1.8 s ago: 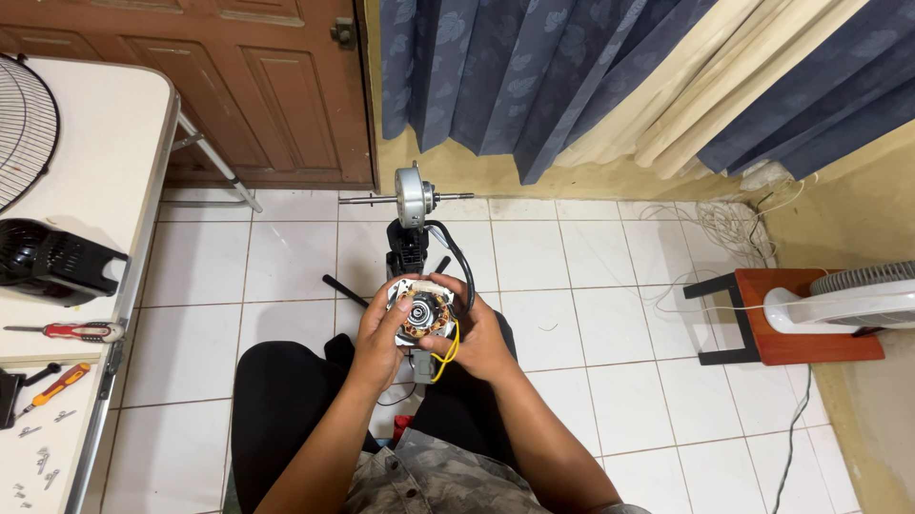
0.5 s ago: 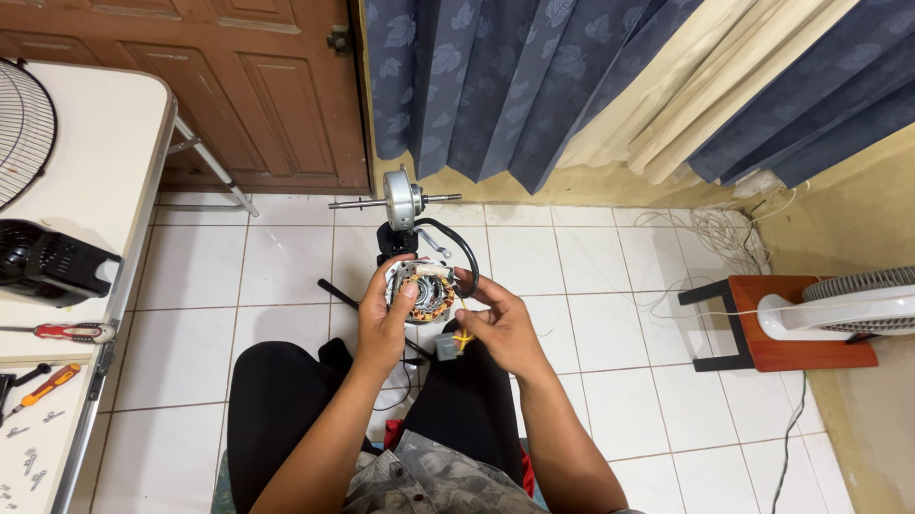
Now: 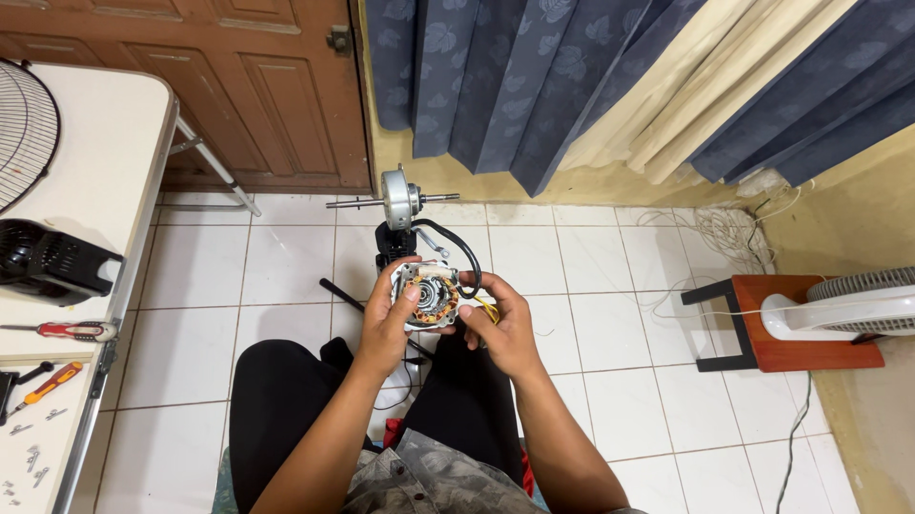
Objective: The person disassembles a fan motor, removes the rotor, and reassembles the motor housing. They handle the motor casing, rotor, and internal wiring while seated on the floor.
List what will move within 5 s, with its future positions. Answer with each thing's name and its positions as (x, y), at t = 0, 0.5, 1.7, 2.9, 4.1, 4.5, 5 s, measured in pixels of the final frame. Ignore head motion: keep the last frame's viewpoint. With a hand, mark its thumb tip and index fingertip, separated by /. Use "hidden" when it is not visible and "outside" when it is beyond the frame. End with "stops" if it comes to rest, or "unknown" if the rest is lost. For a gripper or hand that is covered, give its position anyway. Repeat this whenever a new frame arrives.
motor stator with copper windings: (430, 296) (431, 302) (420, 309) (380, 308) (383, 308) (367, 308) (369, 316)
round silver motor end cover: (427, 298) (428, 305) (417, 300) (381, 311) (411, 317) (393, 319) (374, 295)
left hand: (414, 288)/(420, 262) (421, 306)/(420, 263) (421, 309)/(416, 269) (362, 288)/(385, 278) (364, 286)/(402, 291) (338, 296)/(354, 278) (362, 326)/(354, 285)
right hand: (467, 306)/(463, 281) (470, 286)/(462, 280) (454, 297)/(448, 281) (410, 336)/(414, 284) (399, 347)/(413, 286) (411, 332)/(409, 287) (392, 326)/(398, 281)

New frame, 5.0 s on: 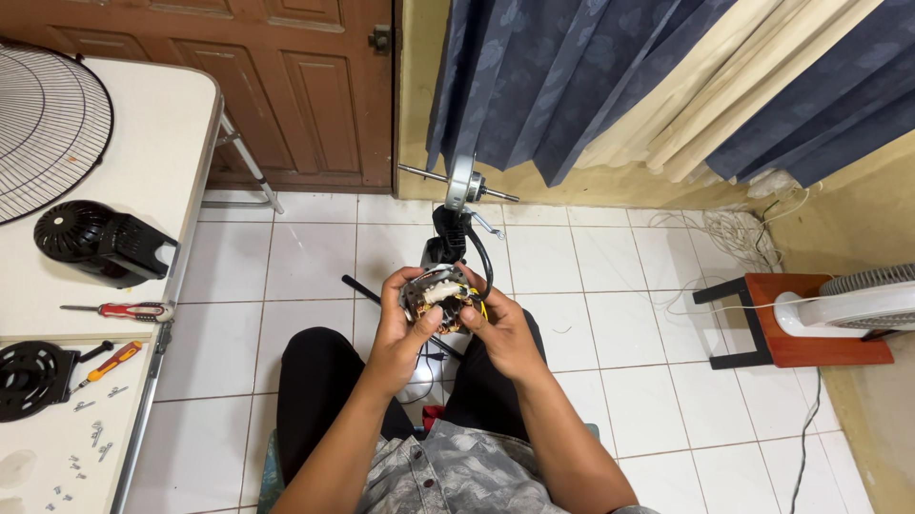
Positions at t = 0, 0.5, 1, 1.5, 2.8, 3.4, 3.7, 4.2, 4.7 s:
motor stator with copper windings: (437, 301) (442, 309) (451, 315) (476, 305) (500, 294) (511, 296) (507, 280) (498, 273) (497, 275)
round silver motor end cover: (442, 281) (439, 301) (449, 318) (487, 315) (510, 299) (516, 304) (523, 286) stops
left hand: (436, 310)/(422, 272) (444, 328)/(427, 282) (445, 332)/(436, 287) (461, 312)/(459, 276) (484, 304)/(473, 260) (487, 285)/(489, 265) (485, 277)/(501, 258) (473, 267)/(493, 257) (470, 265)/(494, 256)
right hand: (461, 311)/(459, 270) (464, 311)/(454, 279) (471, 309)/(464, 287) (555, 299)/(502, 276) (493, 330)/(523, 260) (523, 324)/(521, 259) (534, 309)/(528, 253) (516, 300)/(533, 257) (524, 303)/(523, 257)

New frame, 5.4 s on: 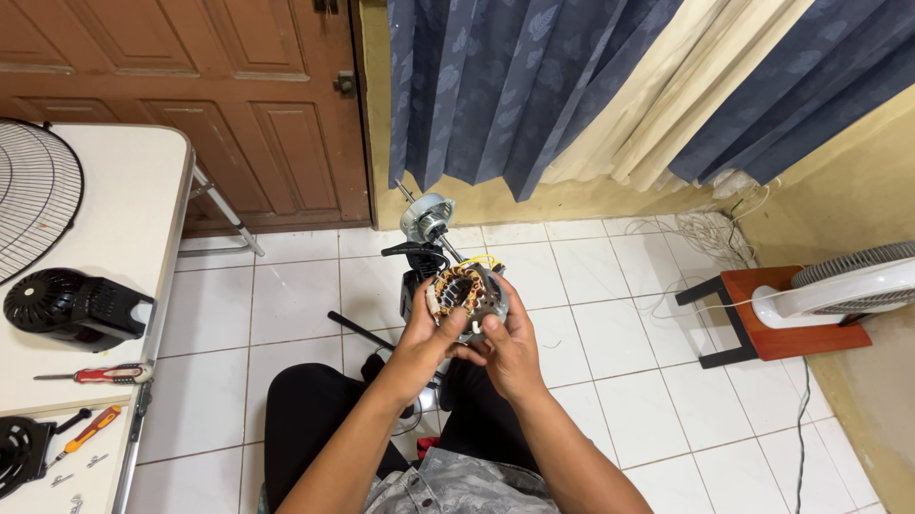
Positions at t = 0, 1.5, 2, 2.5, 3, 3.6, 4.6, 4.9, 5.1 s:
left hand: (458, 310)/(454, 276) (465, 327)/(454, 292) (466, 330)/(456, 297) (458, 324)/(450, 291) (451, 316)/(455, 295) (460, 326)/(459, 297) (463, 320)/(453, 298) stops
right hand: (489, 315)/(485, 276) (486, 317)/(480, 279) (488, 321)/(484, 282) (471, 330)/(480, 282) (457, 338)/(488, 279) (469, 331)/(491, 282) (475, 313)/(484, 301) (476, 317)/(482, 309) (477, 315)/(481, 311)

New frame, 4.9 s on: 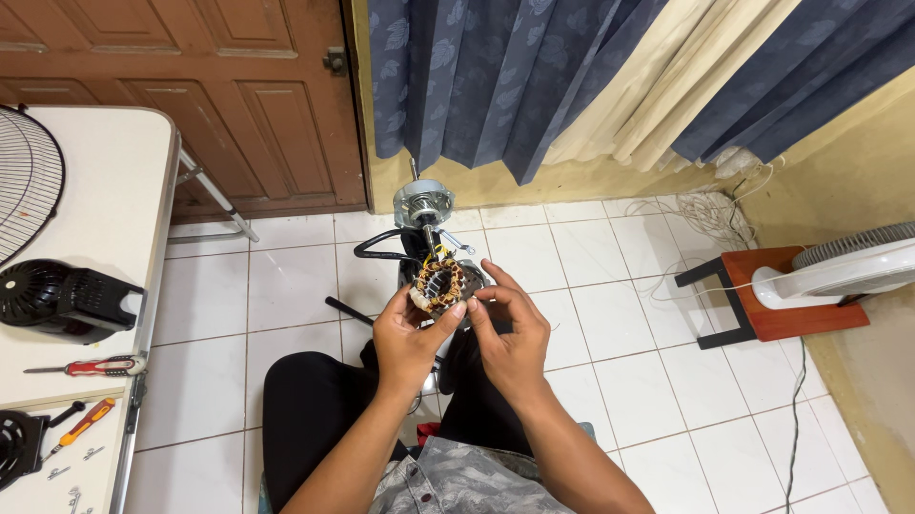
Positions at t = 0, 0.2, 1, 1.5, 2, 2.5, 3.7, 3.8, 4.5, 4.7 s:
round silver motor end cover: (469, 293) (469, 294) (462, 300) (482, 298) (479, 297) (475, 298) (465, 324) stops
left hand: (460, 308)/(444, 283) (459, 304)/(445, 283) (452, 297)/(438, 281) (463, 312)/(458, 276) (456, 303)/(454, 277) (454, 293)/(454, 274) (459, 302)/(459, 295) (459, 301)/(460, 296) (462, 301)/(462, 289) (461, 299)/(462, 287)
right hand: (472, 303)/(479, 295) (473, 302)/(478, 297) (482, 295)/(486, 290) (510, 281)/(509, 275) (516, 283)/(519, 280) (511, 290)/(509, 281) (478, 321)/(468, 310) (479, 320)/(467, 311) (481, 330)/(473, 317) (481, 334)/(471, 319)

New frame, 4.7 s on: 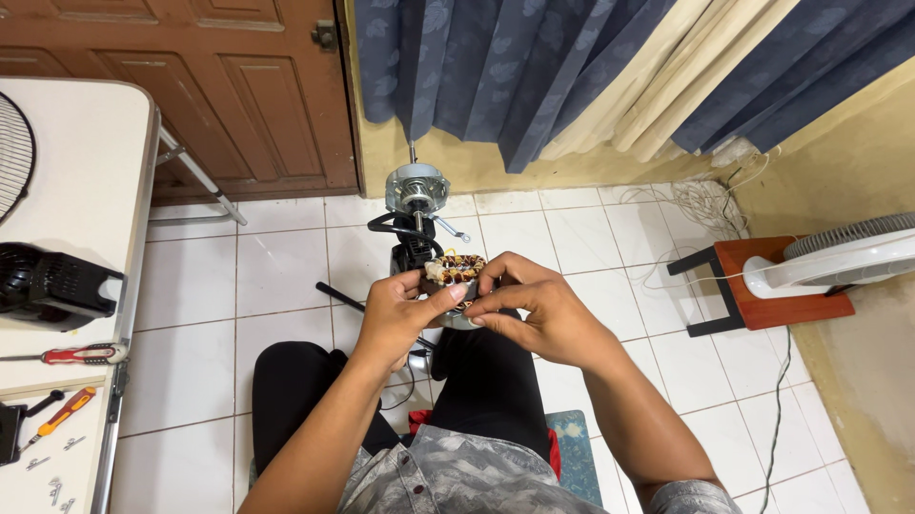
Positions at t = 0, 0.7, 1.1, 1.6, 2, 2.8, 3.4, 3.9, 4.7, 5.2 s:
motor stator with copper windings: (453, 276) (463, 266) (470, 272) (471, 288) (451, 292) (416, 318) (365, 299) (331, 279) (379, 294) (401, 308)
round silver motor end cover: (460, 313) (479, 292) (485, 298) (488, 310) (512, 310) (491, 320) (460, 314) (468, 295) (452, 323) (482, 329)
left hand: (458, 290)/(458, 277) (464, 283)/(461, 265) (466, 286)/(466, 267) (463, 299)/(466, 290) (433, 308)/(449, 276) (368, 329)/(395, 290) (325, 314)/(346, 272) (285, 275)/(337, 276) (355, 305)/(359, 280) (392, 343)/(393, 276)
right hand: (478, 326)/(469, 311) (479, 295)/(483, 262) (482, 308)/(478, 277) (490, 329)/(487, 282) (523, 332)/(512, 276) (517, 340)/(483, 293) (482, 342)/(456, 280) (481, 325)/(479, 270) (460, 365)/(471, 284) (496, 367)/(490, 287)

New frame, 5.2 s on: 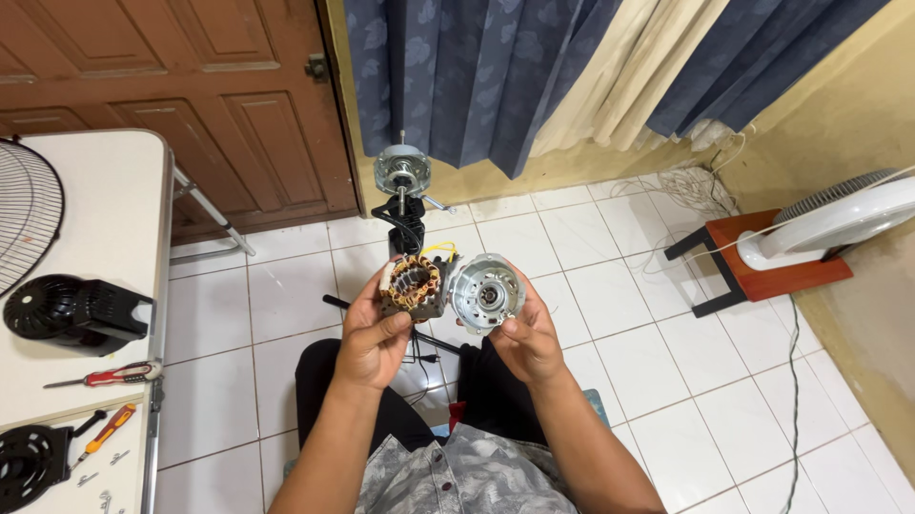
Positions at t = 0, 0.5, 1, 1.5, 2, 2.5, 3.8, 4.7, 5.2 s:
motor stator with copper windings: (412, 286) (420, 289) (430, 267) (451, 267) (446, 258) (434, 252) (437, 261) (410, 249) (417, 258)
round silver motor end cover: (488, 294) (476, 285) (470, 284) (489, 261) (490, 253) (492, 253) (499, 258) (504, 248) (494, 253)
left hand: (407, 316)/(401, 260) (423, 320)/(398, 255) (421, 271)/(424, 257) (458, 290)/(445, 255) (433, 267)/(452, 248) (407, 257)/(432, 242) (417, 276)/(438, 249) (369, 233)/(426, 246) (381, 236)/(428, 248)
right hand: (505, 323)/(491, 259) (476, 318)/(487, 255) (454, 314)/(484, 259) (475, 292)/(500, 234) (477, 289)/(506, 224) (480, 291)/(508, 227) (481, 292)/(520, 235) (486, 288)/(528, 227) (477, 293)/(512, 235)

